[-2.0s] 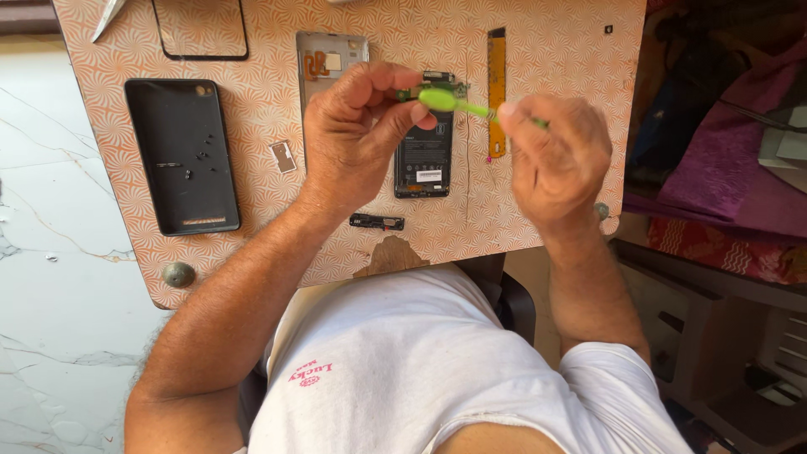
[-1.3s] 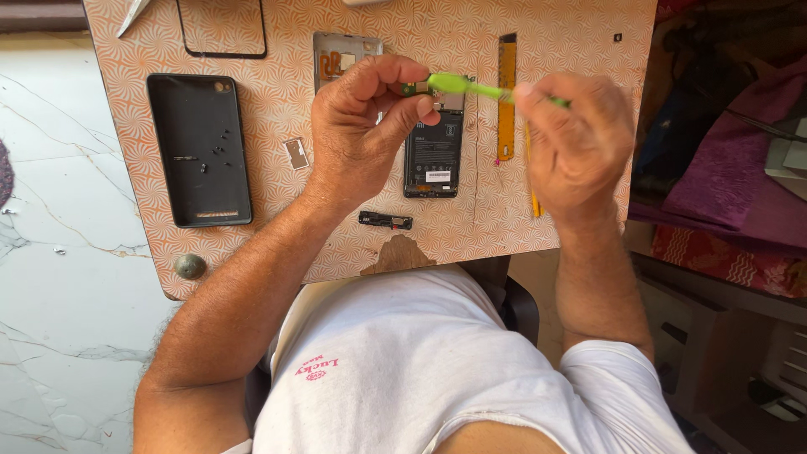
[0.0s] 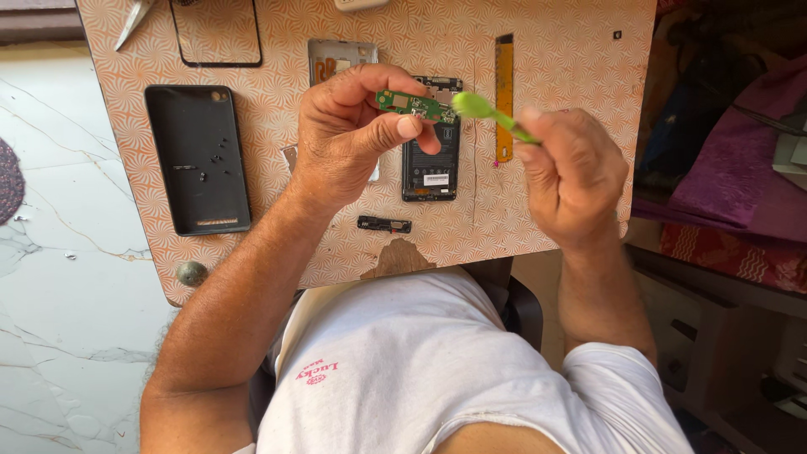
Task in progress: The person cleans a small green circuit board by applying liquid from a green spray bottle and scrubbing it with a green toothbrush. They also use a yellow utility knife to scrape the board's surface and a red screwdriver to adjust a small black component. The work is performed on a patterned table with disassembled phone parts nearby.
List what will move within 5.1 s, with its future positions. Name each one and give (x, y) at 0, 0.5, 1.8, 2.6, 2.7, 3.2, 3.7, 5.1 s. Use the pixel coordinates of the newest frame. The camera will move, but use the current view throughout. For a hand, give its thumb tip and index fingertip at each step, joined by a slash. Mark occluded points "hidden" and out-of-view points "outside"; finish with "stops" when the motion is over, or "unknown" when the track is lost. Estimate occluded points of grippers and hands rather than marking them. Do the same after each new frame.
small green circuit board: (416, 106) (408, 103) (416, 105) (420, 107) (418, 113) (419, 105) (421, 104) (443, 116)
green toothbrush: (514, 127) (507, 119) (511, 129) (499, 119) (492, 124) (483, 116) (505, 111) (486, 126)
left hand: (413, 125)/(418, 94) (414, 122)/(415, 89) (415, 125)/(418, 89) (425, 130)/(429, 97) (427, 132)/(431, 99) (425, 129)/(430, 96) (424, 124)/(425, 93) (430, 124)/(436, 102)
right hand: (514, 141)/(530, 112) (517, 132)/(513, 117) (531, 131)/(529, 114) (514, 130)/(508, 116) (516, 127)/(507, 115) (495, 123)/(490, 109) (514, 125)/(512, 113) (463, 140)/(481, 108)

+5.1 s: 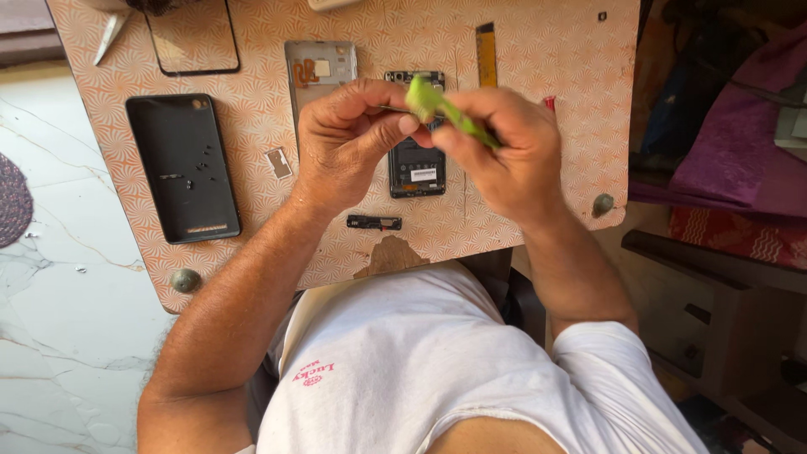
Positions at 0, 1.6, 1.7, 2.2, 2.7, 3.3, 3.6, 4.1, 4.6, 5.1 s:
small green circuit board: (422, 113) (409, 114) (419, 123) (469, 128) (453, 153) (439, 171) (438, 163) (439, 166) (451, 173) (450, 182)
green toothbrush: (462, 121) hidden (584, 96) stops
left hand: (410, 122)/(415, 100) (405, 116)/(400, 106) (415, 125)/(403, 118) (425, 133)/(412, 118) (376, 139)/(394, 121) (433, 181)/(424, 173) (413, 172)/(420, 170) (409, 170)/(417, 164) (366, 153)/(378, 114) (387, 146)/(420, 130)

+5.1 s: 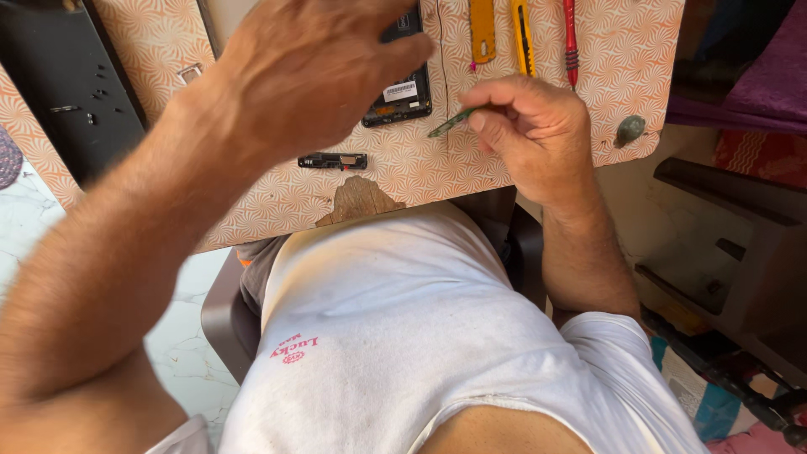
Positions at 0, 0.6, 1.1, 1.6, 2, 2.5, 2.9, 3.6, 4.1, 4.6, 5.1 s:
small green circuit board: (455, 121) (475, 117) (444, 140) (436, 133) (429, 137) hidden hidden (467, 162) stops
opened phone body with black battery: (393, 63) (388, 78) (386, 63) (398, 39) (393, 50) (344, 5) outside (424, 17) (489, 81) stops
left hand: (372, 74)/(412, 51) (350, 66)/(395, 47) (372, 41)/(423, 36) (397, 41)/(419, 16) (421, 36)/outside unknown
right hand: (470, 117)/(468, 96) (490, 113)/(503, 75) (456, 133)/(460, 106) (448, 128)/(459, 104) (443, 128)/(459, 76) (355, 129)/(348, 67) (292, 121)/(269, 51) outside (641, 1)/outside outside outside

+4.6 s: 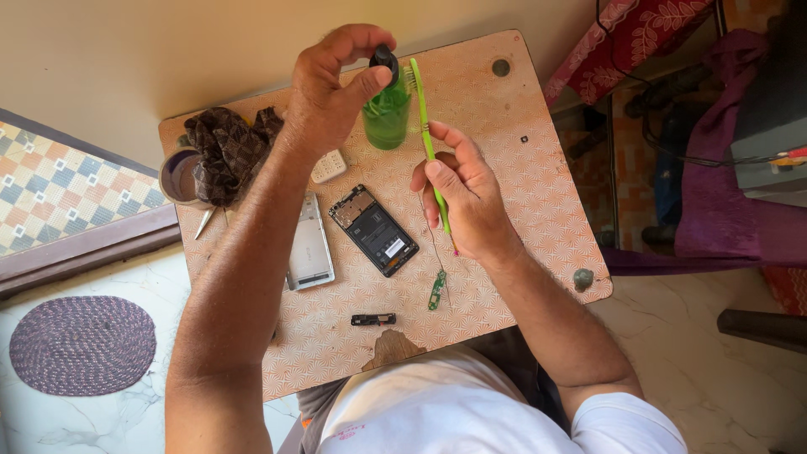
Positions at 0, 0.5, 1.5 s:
green toothbrush: (427, 141) (425, 124) (430, 137)

